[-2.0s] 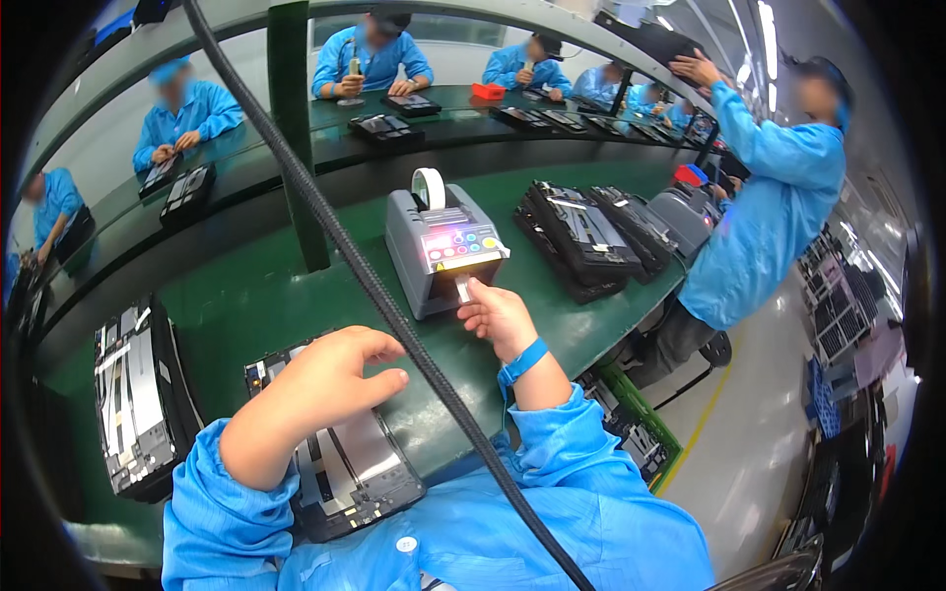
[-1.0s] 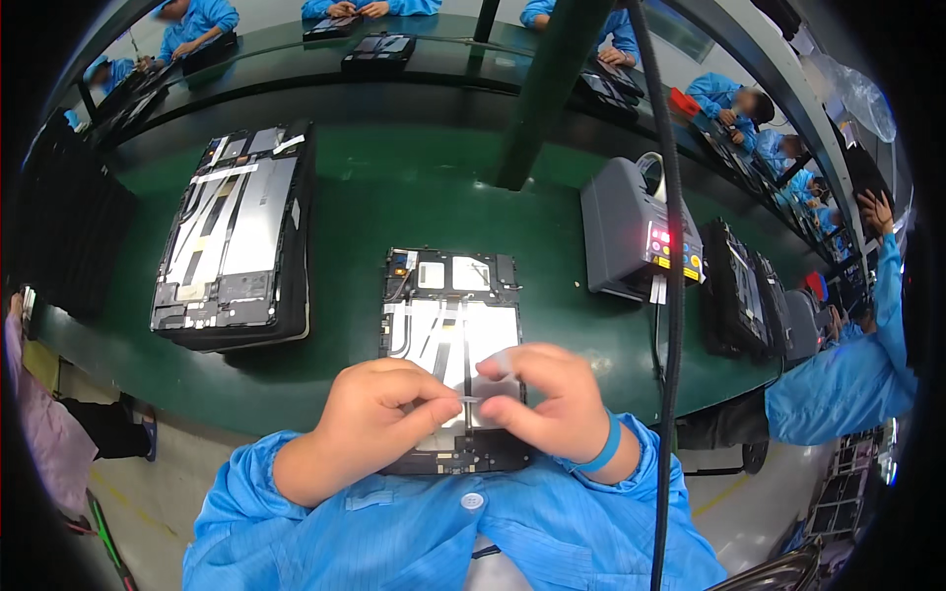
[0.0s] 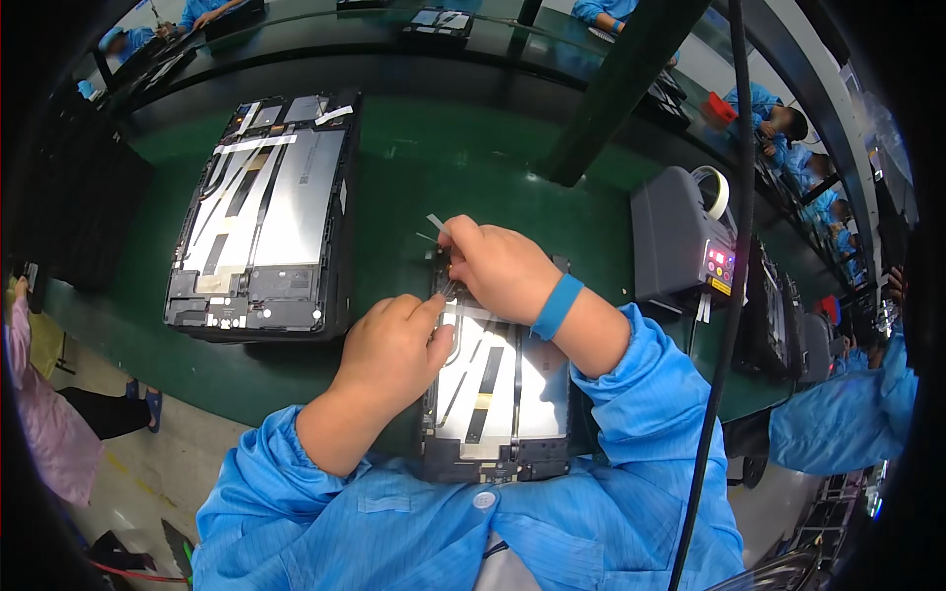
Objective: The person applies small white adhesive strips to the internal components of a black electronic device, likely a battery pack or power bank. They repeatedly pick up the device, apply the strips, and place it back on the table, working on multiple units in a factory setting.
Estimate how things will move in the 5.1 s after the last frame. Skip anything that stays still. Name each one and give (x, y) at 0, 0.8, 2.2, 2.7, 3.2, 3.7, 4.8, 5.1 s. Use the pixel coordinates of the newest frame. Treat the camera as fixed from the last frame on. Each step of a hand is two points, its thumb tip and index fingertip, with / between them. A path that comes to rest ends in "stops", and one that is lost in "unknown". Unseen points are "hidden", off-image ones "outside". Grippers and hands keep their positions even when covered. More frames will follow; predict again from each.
white adhesive strip: (436, 223) (464, 255) (463, 244) (458, 238) hidden hidden (608, 284) (571, 232)
white adhesive strip: (426, 238) (466, 278) (461, 280) hidden hidden hidden hidden hidden
left hand: (441, 331)/(439, 302) (440, 323)/(452, 289) (437, 325)/(449, 288) (437, 320)/(449, 284) (432, 318)/(445, 289) (513, 404)/(485, 383) (550, 310)/(564, 294) (533, 310)/(544, 296)
right hand: (455, 270)/(450, 242) (484, 268)/(482, 260) (468, 265)/(478, 262) (483, 269)/(469, 261) (464, 301)/(447, 283) (507, 394)/(507, 386) (604, 308)/(603, 295) (555, 276)/(570, 247)

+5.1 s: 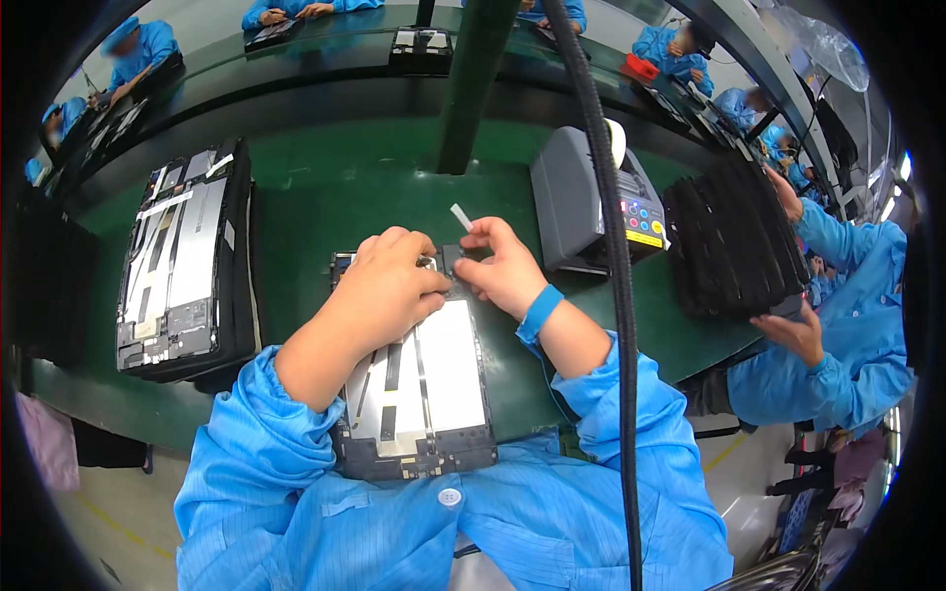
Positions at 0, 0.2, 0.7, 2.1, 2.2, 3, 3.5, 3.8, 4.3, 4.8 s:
open black tablet assembly: (414, 365) (414, 365) (414, 365) (181, 279) (149, 247) (162, 252) stops
stack of black tablet assemblies: (735, 239) (735, 239) (735, 239) (735, 239) (735, 239) (735, 239) (736, 244) (729, 245) (772, 238) (589, 211)
open black tablet assembly: hidden hidden hidden hidden hidden (762, 214) (750, 212) (745, 216) (785, 209) (600, 157)
white adhesive strip: (461, 217) (454, 218) (445, 287) (203, 153) stops
left hand: (433, 302)/(442, 286) (432, 305)/(441, 282) (420, 294)/(436, 279) (194, 454)/(104, 289) (143, 405)/(99, 259) (550, 478)/(606, 424) (709, 266)/(663, 239) (702, 238)/(654, 229) (755, 242)/(691, 194) (415, 213)/(464, 199)
right hand: (455, 264)/(470, 232) (453, 277)/(462, 233) (454, 277)/(464, 281) (263, 319)/(264, 245) (200, 302)/(225, 243) (798, 356)/(789, 340) (781, 307)/(759, 282) (762, 286)/(743, 271) (795, 290)/(781, 265) (718, 263)/(645, 224)

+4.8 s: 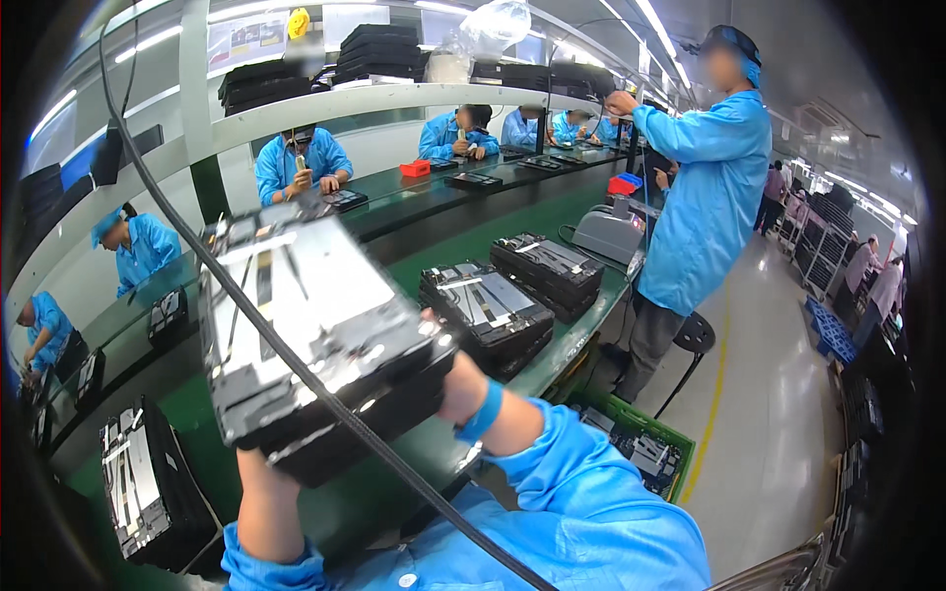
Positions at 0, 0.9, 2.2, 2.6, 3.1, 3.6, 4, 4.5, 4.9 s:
stack of black tablet assemblies: (325, 347) (304, 456) stops
open black tablet assembly: (310, 313) (295, 443) (305, 452) stops
white adhesive strip: hidden hidden (300, 446) (263, 378) (201, 371) (214, 371) (224, 394) (225, 400) (218, 383)
white adhesive strip: hidden hidden (310, 477) (255, 416) stops
white adhesive strip: hidden hidden hidden hidden (199, 392) (215, 394) (237, 406) (241, 413) (234, 403)
left hand: (242, 403)/(268, 383) (230, 482)/(269, 456) (293, 494)/(276, 482) (236, 454)/(221, 433) (241, 449)/(232, 430) (243, 443)/(239, 421) stops
right hand: (423, 311)/(365, 328) (363, 407)/(340, 402) (312, 465)/(302, 450) (272, 407)/(269, 393) (236, 398)/(217, 380) (237, 394)/(234, 384) (240, 400)/(249, 391) (246, 412)/(251, 392) (245, 403)/(246, 389)

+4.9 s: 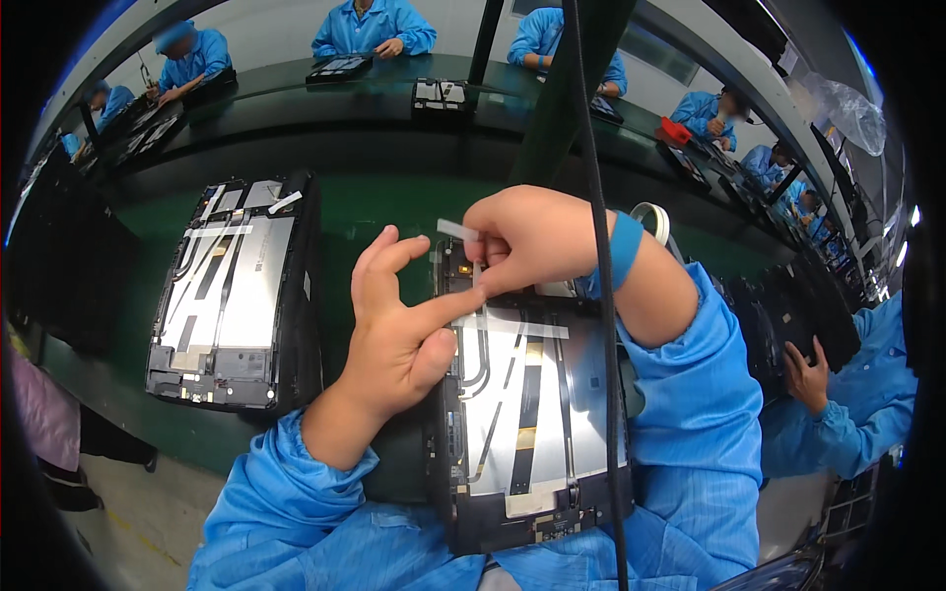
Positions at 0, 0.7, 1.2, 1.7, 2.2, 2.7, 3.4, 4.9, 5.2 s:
white adhesive strip: (457, 230) (485, 210) (562, 261) (641, 322) (590, 230) (576, 265) hidden (287, 190) (287, 190)
left hand: (460, 338)/(466, 297) (461, 335)/(471, 298) (495, 382)/(492, 321) (604, 337)/(623, 277) (553, 330)/(579, 298) (551, 331)/(566, 289) (557, 299)/(546, 282) (105, 360)/(122, 282) (432, 514)/(428, 458)
right hand: (484, 282)/(494, 264) (480, 267)/(508, 258) (513, 356)/(518, 333) (654, 334)/(642, 341) (590, 266)/(593, 252) (596, 273)/(599, 268) (574, 296)/(589, 298) (368, 329)/(383, 247) (688, 351)/(698, 328)

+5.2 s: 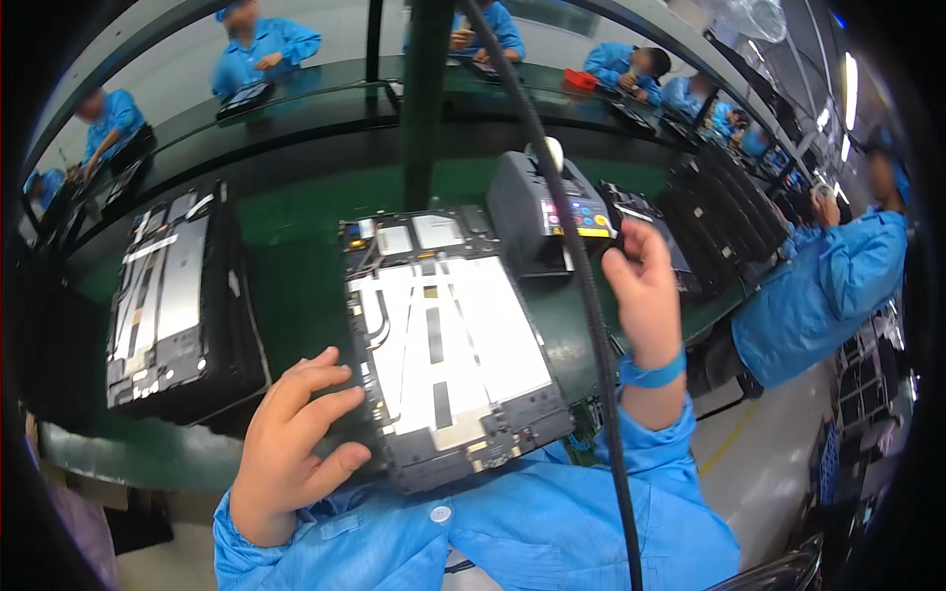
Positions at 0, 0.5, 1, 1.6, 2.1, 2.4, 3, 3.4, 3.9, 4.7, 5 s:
white adhesive strip: hidden (572, 252) (465, 283) (376, 231) (359, 211) (377, 227) (359, 241) (354, 237) (364, 228) (400, 166) (379, 203)
white adhesive strip: hidden hidden (437, 340) (407, 284) stops
white adhesive strip: hidden hidden hidden (366, 253) (356, 234) (379, 251) (378, 265) (373, 256) (376, 259) hidden hidden
left hand: (370, 462)/(351, 405) (388, 395)/(386, 367) (416, 360)/(411, 348) (363, 315)/(351, 276) (370, 315)/(361, 276) (369, 309)/(371, 270) (369, 309)/(367, 270) (365, 308)/(364, 268) (371, 310)/(367, 274) (385, 289)/(381, 254) (366, 297)/(369, 261)
right hand: (601, 253)/(608, 231) (567, 257)/(560, 271) (460, 330)/(461, 304) (390, 256)/(376, 227) (387, 254)/(378, 226) (391, 237)/(388, 228) (384, 265)/(396, 236) (385, 260)/(390, 235) (374, 245)/(386, 240) (407, 210)/(405, 186) (387, 225)/(386, 219)

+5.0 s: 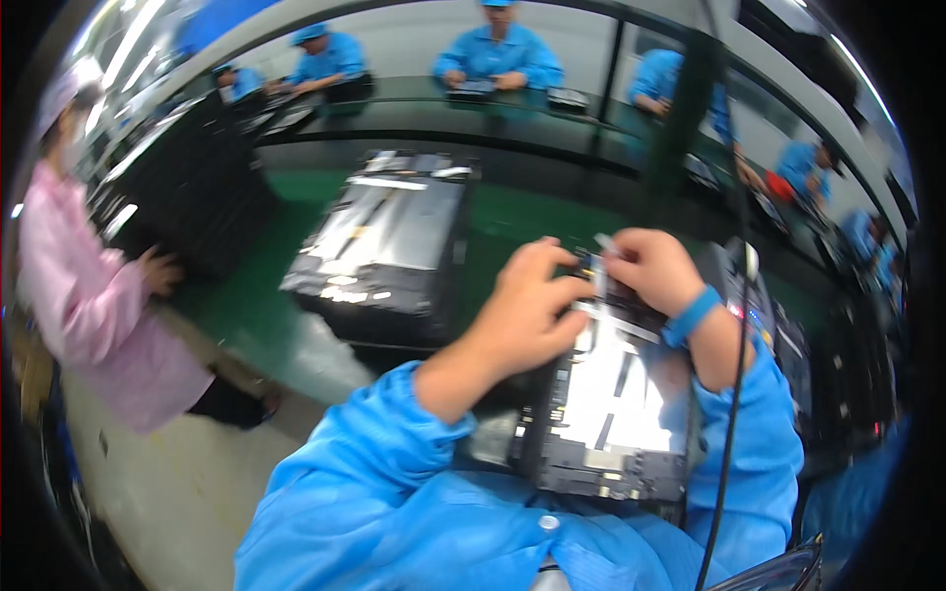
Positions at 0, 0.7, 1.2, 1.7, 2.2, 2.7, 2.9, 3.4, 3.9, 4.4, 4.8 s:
white adhesive strip: (608, 244) (590, 265) (584, 268) (600, 263) (596, 244) (593, 225) (595, 215) (591, 223) (599, 218) (667, 270) (723, 322)
left hand: (571, 318)/(586, 289) (576, 333)/(584, 297) (579, 332)/(583, 296) (581, 331)/(585, 294) (581, 331)/(585, 292) (580, 328)/(583, 292) (579, 327)/(581, 291) (577, 326)/(581, 294) (563, 315)/(567, 291) (632, 362)/(602, 344) (663, 328)/(690, 290)
right hand: (608, 266)/(607, 260) (602, 283)/(595, 272) (597, 273)/(599, 269) (604, 288)/(606, 267) (603, 288)/(600, 261) (598, 282)/(596, 244) (594, 282)/(597, 241) (588, 273)/(595, 243) (582, 263)/(599, 235) (628, 363)/(641, 333) (727, 332)/(719, 335)

